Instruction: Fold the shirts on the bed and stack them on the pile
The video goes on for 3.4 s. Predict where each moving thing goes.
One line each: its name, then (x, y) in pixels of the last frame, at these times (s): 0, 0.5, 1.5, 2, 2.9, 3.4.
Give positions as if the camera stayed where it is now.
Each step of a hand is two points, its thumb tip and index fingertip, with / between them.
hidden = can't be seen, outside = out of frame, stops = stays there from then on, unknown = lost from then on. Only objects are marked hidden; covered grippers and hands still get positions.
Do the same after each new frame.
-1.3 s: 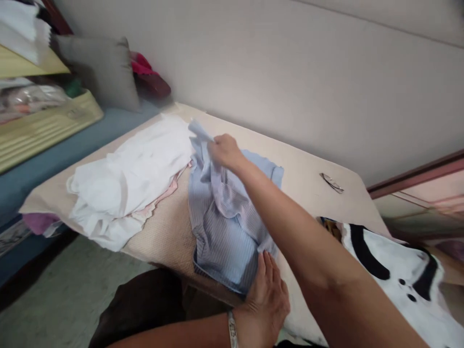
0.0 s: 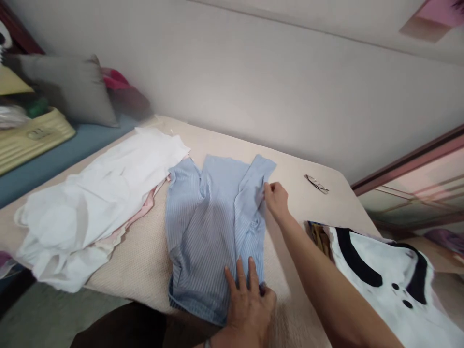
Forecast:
left hand: (267, 294)/(264, 291) (268, 305)/(271, 280) (260, 310)/(265, 282) (259, 305)/(254, 285) (257, 293)/(253, 263) (255, 292)/(251, 267)
right hand: (267, 186)/(267, 190) (240, 237)/(246, 231) (240, 249)/(245, 240) (245, 246)/(250, 239) (269, 196)/(272, 197) (268, 167)/(272, 160)

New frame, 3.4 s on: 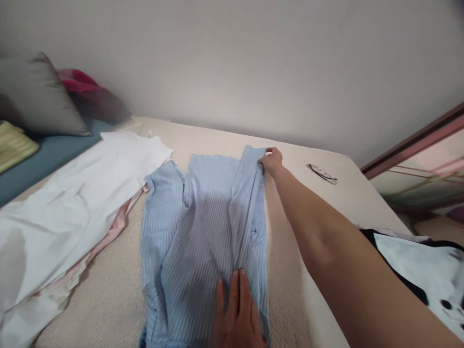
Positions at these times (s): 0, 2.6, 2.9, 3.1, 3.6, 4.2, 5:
light blue striped shirt: (207, 242) (191, 263) (209, 270) (209, 259) (212, 258) (210, 265) (210, 261)
left hand: (260, 322)/(252, 289) (161, 287)/(171, 276) (156, 289)/(154, 274) (155, 272)/(137, 284) (145, 294)/(131, 304) (131, 288)/(128, 293) (140, 283)/(127, 289)
right hand: (263, 161)/(267, 153) (216, 168)/(221, 163) (272, 244)/(273, 254) (275, 236)/(275, 242) (212, 311)/(209, 309) outside outside

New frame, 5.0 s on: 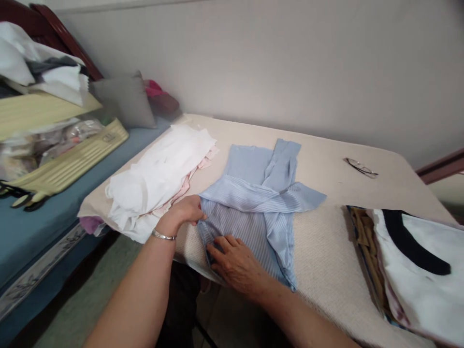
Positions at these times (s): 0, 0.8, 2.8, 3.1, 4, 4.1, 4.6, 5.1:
left hand: (205, 217)/(198, 219) (195, 228)/(196, 226) (226, 249)/(235, 238) (228, 248)/(235, 237) (227, 252)/(228, 238) (226, 249)/(228, 237) (209, 239)/(216, 234) (228, 232)/(225, 231)
right hand: (212, 265)/(208, 249) (278, 207)/(271, 198) (256, 154)/(258, 156) (259, 157)/(262, 158) (241, 241)/(231, 236) (239, 238)/(232, 238) (233, 234)/(230, 239) (251, 175)/(255, 175)

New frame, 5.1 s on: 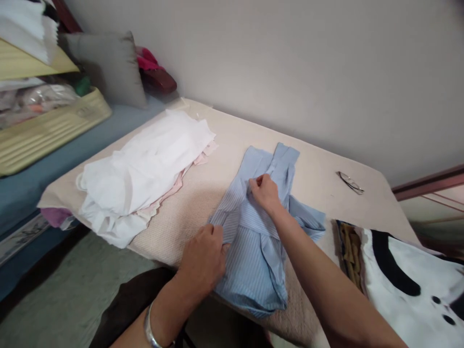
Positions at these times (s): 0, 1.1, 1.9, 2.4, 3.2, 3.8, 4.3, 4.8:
left hand: (224, 245)/(221, 242) (214, 242)/(220, 239) (217, 240)/(222, 245) (213, 248)/(220, 244) (211, 230)/(212, 230) (237, 239)/(236, 238) (238, 246)/(237, 229) (241, 246)/(238, 227)
right hand: (251, 181)/(255, 181) (253, 158)/(257, 155) (335, 222)/(326, 223) (345, 215)/(339, 211) (321, 207)/(323, 204) (333, 198)/(334, 198) (362, 185)/(359, 188) (377, 151)/(378, 147)

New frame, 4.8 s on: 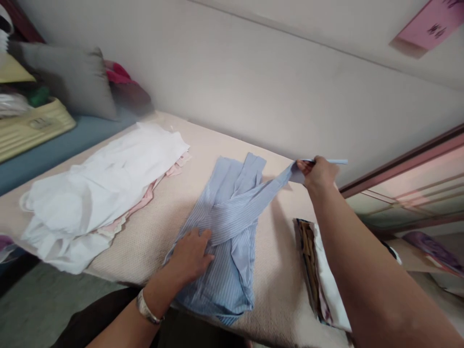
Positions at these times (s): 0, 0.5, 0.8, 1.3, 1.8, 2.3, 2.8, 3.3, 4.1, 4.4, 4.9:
light blue striped shirt: (223, 232) (225, 229) (224, 231) (224, 228) (225, 227) (224, 223) (226, 220) (225, 223) (223, 229) (222, 229) (225, 211)
left hand: (211, 253)/(210, 234) (197, 238)/(201, 239) (198, 236)/(199, 240) (192, 231)/(192, 235) (188, 234)/(194, 236) (186, 237)/(188, 242) (191, 240)/(185, 249) (188, 243)/(184, 247) (189, 244)/(196, 237) (189, 243)/(191, 246) (205, 240)/(206, 235)
right hand: (315, 159)/(315, 156) (246, 143)/(246, 143) (234, 169)/(233, 168) (208, 193)/(213, 182) (208, 220)/(203, 221) (204, 217)/(201, 215) (205, 216)/(202, 215) (204, 212)/(201, 210) (203, 211)/(202, 214) (203, 210)/(199, 207) (213, 179)/(219, 168)

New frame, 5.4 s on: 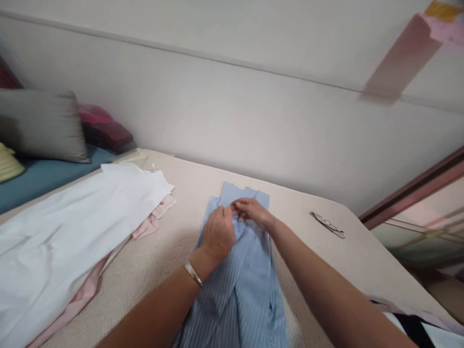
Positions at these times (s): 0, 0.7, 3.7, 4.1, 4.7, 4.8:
light blue striped shirt: (241, 276) (240, 278) (230, 286) (226, 282) (234, 280) (234, 281)
left hand: (229, 223)/(232, 222) (231, 237)/(235, 223) unknown
right hand: (235, 204)/(231, 205) (232, 184)/(232, 180) (250, 252)/(239, 247) (243, 269)/(237, 269) (258, 198)/(258, 191) (259, 199)/(258, 195)

